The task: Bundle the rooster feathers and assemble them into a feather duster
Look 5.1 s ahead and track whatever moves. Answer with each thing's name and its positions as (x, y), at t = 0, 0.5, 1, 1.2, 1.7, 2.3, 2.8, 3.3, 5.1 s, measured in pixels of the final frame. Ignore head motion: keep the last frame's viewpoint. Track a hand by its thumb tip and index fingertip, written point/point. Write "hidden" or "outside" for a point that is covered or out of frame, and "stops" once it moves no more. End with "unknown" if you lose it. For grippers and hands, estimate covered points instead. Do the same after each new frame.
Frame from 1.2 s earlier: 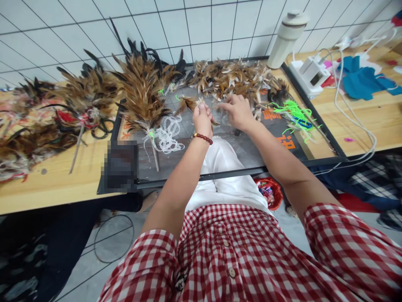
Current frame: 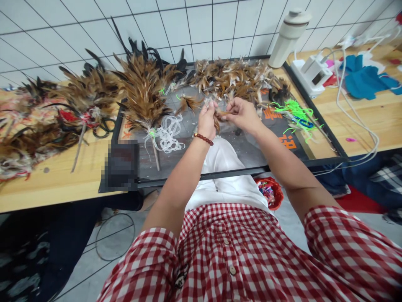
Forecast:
small bunch of brown feathers: (214, 117) (226, 127) (225, 127) (226, 127) (226, 128) (225, 119) (209, 111) (217, 117) (218, 118)
short neon green string: hidden hidden hidden hidden hidden hidden (277, 106) (285, 98) (230, 113)
left hand: (211, 93)/(216, 101) (236, 105)/(232, 114) (235, 105)/(231, 113) (236, 106)/(232, 113) (237, 110)/(233, 117) (230, 101)/(229, 111) (200, 90)/(207, 102) (217, 94)/(219, 105) (224, 108)/(222, 116)
right hand: (221, 119)/(226, 113) (234, 102)/(221, 101) (231, 108)/(219, 102) (232, 109)/(220, 102) (231, 105)/(221, 108) (226, 103)/(220, 106) (276, 101)/(276, 99) (285, 100)/(289, 94) (234, 116)/(236, 115)

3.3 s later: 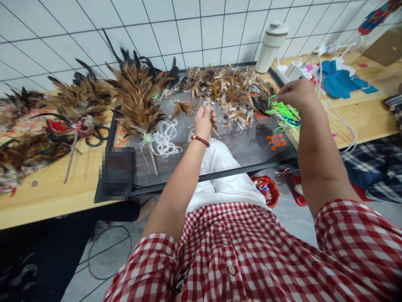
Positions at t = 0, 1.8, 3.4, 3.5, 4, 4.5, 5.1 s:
small bunch of brown feathers: (212, 120) (212, 120) (215, 118) (216, 119) (215, 122) (222, 122) (222, 122)
short neon green string: (273, 100) (223, 115) (217, 110) (218, 111) (221, 111) (223, 117) (225, 115)
left hand: (210, 98)/(213, 108) (217, 110)/(216, 119) (220, 102)/(220, 115) (219, 100)/(220, 113) (219, 101)/(221, 114) (230, 118)/(229, 124) (227, 111)/(225, 122)
right hand: (273, 101)/(277, 96) (227, 117)/(229, 117) (222, 117)/(218, 107) (220, 117)/(216, 110) (223, 106)/(226, 111) (222, 114)/(225, 115) (223, 112)/(228, 115)

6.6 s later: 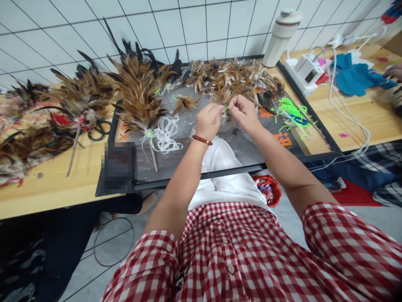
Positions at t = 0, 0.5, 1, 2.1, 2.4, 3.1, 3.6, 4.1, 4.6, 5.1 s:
small bunch of brown feathers: (221, 114) (220, 114) (182, 96) (170, 99) stops
short neon green string: (227, 110) (225, 110) (189, 90) (170, 106) stops
small bunch of brown and white feathers: hidden hidden hidden (222, 110) (219, 111) (205, 115) (216, 116) (206, 115) (210, 119) (212, 113)
left hand: (222, 108)/(224, 110) (219, 117)/(224, 111) (186, 93)/(187, 87) (223, 106)/(221, 106) (217, 106)/(216, 105) (197, 90)/(204, 94) (218, 103)/(219, 103) (199, 91)/(203, 94) (208, 94)/(211, 99) (215, 97)/(215, 104)
right hand: (225, 103)/(230, 110) (228, 97)/(231, 106) (227, 104)/(231, 104) (222, 107)/(227, 111) (217, 111)/(222, 114) (216, 122)/(220, 120) (220, 106)/(228, 113) (232, 96)/(234, 101) (233, 105)/(232, 108) (229, 95)/(235, 102)

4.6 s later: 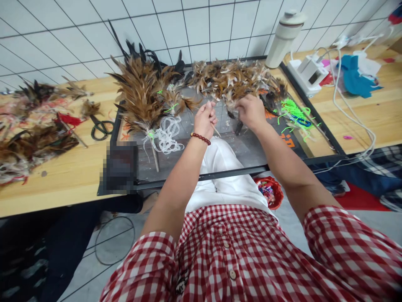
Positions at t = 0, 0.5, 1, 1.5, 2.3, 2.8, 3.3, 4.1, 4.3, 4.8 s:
small bunch of brown and white feathers: (212, 120) (214, 114) (222, 118) (213, 117) (220, 116) (226, 118) (224, 119) (221, 118) stops
left hand: (210, 96)/(213, 100) (217, 98)/(217, 105) (227, 106)/(223, 107) (218, 104)/(216, 108) (224, 108)/(220, 110) (231, 111)/(227, 113) (232, 106)/(228, 112) (230, 109)/(227, 109) (226, 107)/(223, 109) (221, 101)/(219, 104)
right hand: (235, 106)/(234, 109) (231, 97)/(237, 103) (219, 107)/(226, 110) (219, 112)/(226, 111) (224, 110)/(230, 109) (226, 107)/(230, 108) (230, 103)/(231, 103) (228, 109)/(235, 111) (227, 110)/(232, 111) (223, 107)/(227, 113)

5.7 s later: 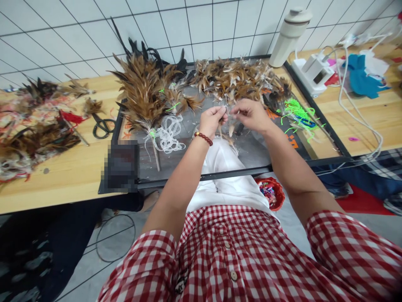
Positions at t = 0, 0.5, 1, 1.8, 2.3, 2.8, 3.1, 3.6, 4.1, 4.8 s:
left hand: (229, 104)/(226, 110) (227, 103)/(223, 107) (217, 99)/(217, 103) (229, 102)/(228, 106) (219, 95)/(222, 103) (241, 109)/(233, 118) (235, 112)/(232, 119) (223, 98)/(222, 104) (235, 105)/(230, 116) (222, 100)/(221, 107)
right hand: (229, 117)/(228, 117) (225, 107)/(232, 113) (231, 143)/(230, 136) (225, 109)/(237, 109) (236, 99)/(239, 99) (231, 111)/(235, 112) (229, 99)/(236, 107) (245, 118)/(253, 115) (229, 111)/(224, 106) (239, 110)/(240, 113)

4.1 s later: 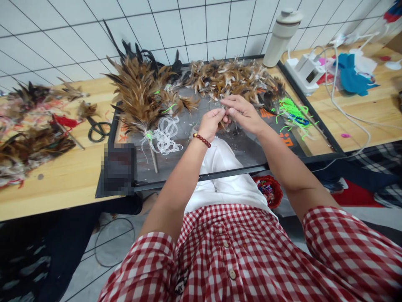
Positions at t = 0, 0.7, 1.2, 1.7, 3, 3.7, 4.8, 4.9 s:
small bunch of brown and white feathers: (222, 120) (216, 115) (223, 126) (213, 116) (218, 121) (209, 115) (218, 120) (219, 120)
left hand: (231, 105)/(226, 116) (218, 101)/(217, 107) (234, 109)/(230, 118) (214, 99)/(215, 105) (221, 102)/(222, 108) (209, 100)/(210, 107) (221, 106)/(221, 110) (222, 106)/(221, 111)
right hand: (225, 112)/(219, 107) (234, 110)/(235, 113) (225, 112)/(232, 114) (224, 132)/(221, 125) (220, 119)/(218, 108) (221, 120)/(226, 118) (222, 113)/(220, 109) (220, 114)/(218, 112)

